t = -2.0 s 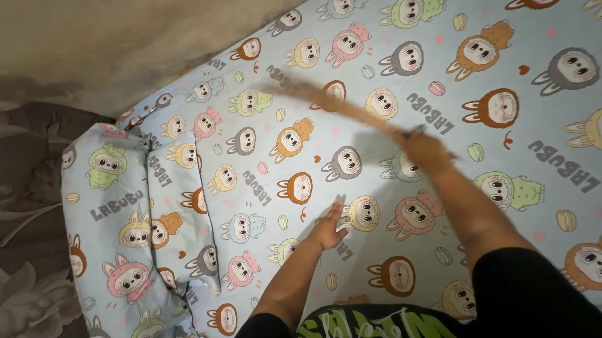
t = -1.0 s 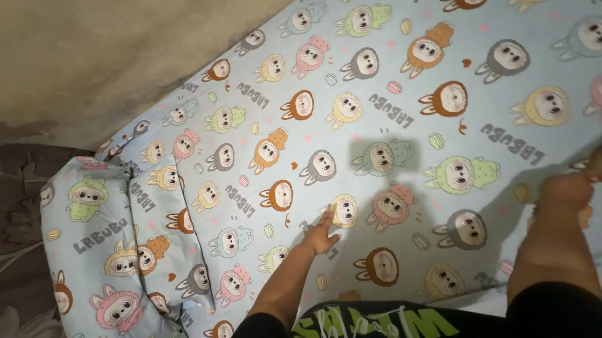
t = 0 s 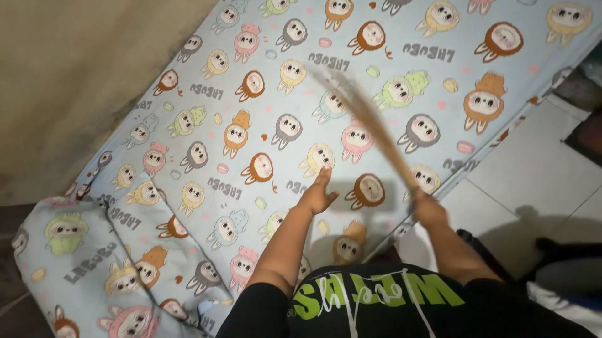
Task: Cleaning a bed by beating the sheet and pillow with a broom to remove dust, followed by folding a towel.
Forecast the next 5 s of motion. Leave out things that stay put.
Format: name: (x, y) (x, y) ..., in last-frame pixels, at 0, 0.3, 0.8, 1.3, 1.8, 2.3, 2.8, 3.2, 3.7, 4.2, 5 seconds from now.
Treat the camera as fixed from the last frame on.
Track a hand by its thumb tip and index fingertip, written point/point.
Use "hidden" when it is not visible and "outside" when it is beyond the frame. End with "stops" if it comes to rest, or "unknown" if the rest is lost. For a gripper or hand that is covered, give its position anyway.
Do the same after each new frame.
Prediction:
stick broom: (369, 122) (504, 132) (436, 173) (577, 237) outside hidden hidden hidden hidden hidden hidden
light blue cartoon-print bolster pillow: (85, 277) (85, 277) (85, 277) (85, 277) (85, 277) (85, 277) (85, 277) (85, 277) (85, 277) (102, 293) (121, 228)
left hand: (337, 194)/(329, 170) (310, 230)/(301, 206) (291, 268)/(284, 238) (321, 286)/(322, 255) outside/(435, 330) outside/(423, 330) outside/(296, 317) outside outside outside (149, 300)/(137, 281)
right hand: (419, 202)/(417, 196) (456, 216)/(468, 206) (433, 268)/(438, 251) outside outside outside unknown

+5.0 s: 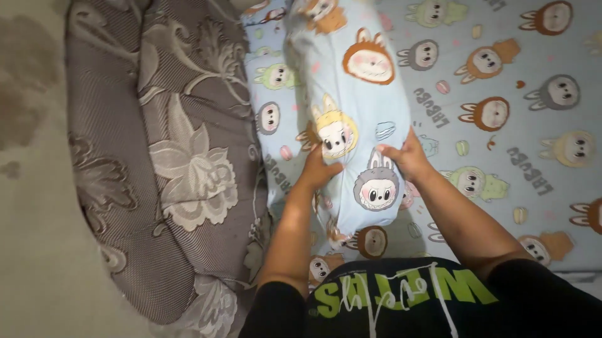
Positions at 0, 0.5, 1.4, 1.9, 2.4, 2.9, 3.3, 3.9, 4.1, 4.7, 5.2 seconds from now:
light blue cartoon-print bolster pillow: (356, 80) (520, 91) (500, 108) (481, 113) stops
left hand: (345, 168)/(337, 142) (406, 117)/(417, 94) (402, 177)/(403, 155) (430, 225)/(441, 211) (514, 284)/(541, 262) outside outside outside outside outside outside
right hand: (371, 148)/(388, 121) (437, 149)/(469, 136) (413, 175)/(416, 155) (441, 225)/(441, 215) (545, 295)/(552, 284) outside outside outside outside unknown

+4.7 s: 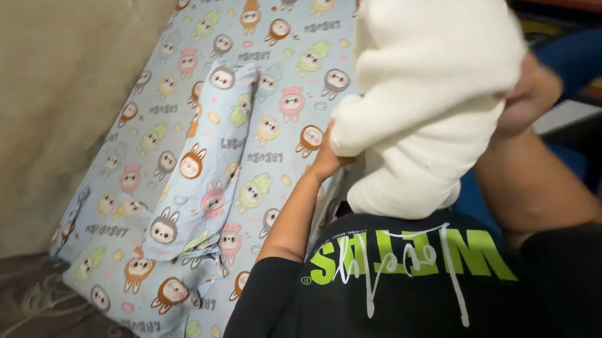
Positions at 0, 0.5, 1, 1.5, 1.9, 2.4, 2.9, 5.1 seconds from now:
white towel with blue stripes: (428, 103) (310, 68) (299, 77) (295, 77) (302, 97) (298, 95) (290, 83) (220, 67)
left hand: (362, 164)/(351, 127) (255, 112)/(250, 109) (240, 29)/(254, 27) (262, 50)/(244, 53) (295, 139)/(287, 144) (303, 147)/(300, 148) (296, 103)/(298, 107) (71, 176)/(52, 175)
right hand: (496, 84)/(481, 63) outside (319, 115)/(310, 87) (295, 27)/(295, 34) (329, 110)/(327, 101) (318, 120)/(310, 109) (289, 89)/(287, 91) unknown

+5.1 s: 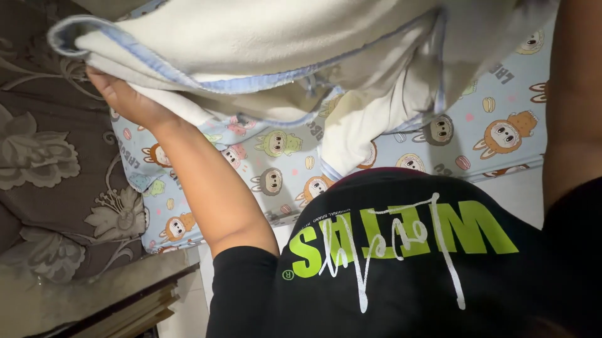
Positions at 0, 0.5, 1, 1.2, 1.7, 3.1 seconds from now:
white towel with blue stripes: (320, 56) (389, 87) (363, 91) (332, 92) (243, 79) (255, 105)
left hand: (101, 65)/(87, 51) (320, 80)/(319, 84) (280, 73)/(282, 77) (240, 67)/(244, 72) (9, 43)/(25, 54) (104, 70)/(114, 74)

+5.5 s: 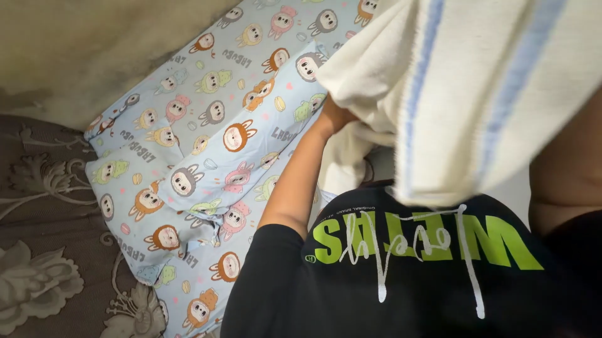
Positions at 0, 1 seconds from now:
white towel with blue stripes: (442, 94) (396, 93)
left hand: (367, 129)/(343, 78) (326, 106)/(354, 88)
right hand: (466, 28)/outside (468, 95)/(469, 74)

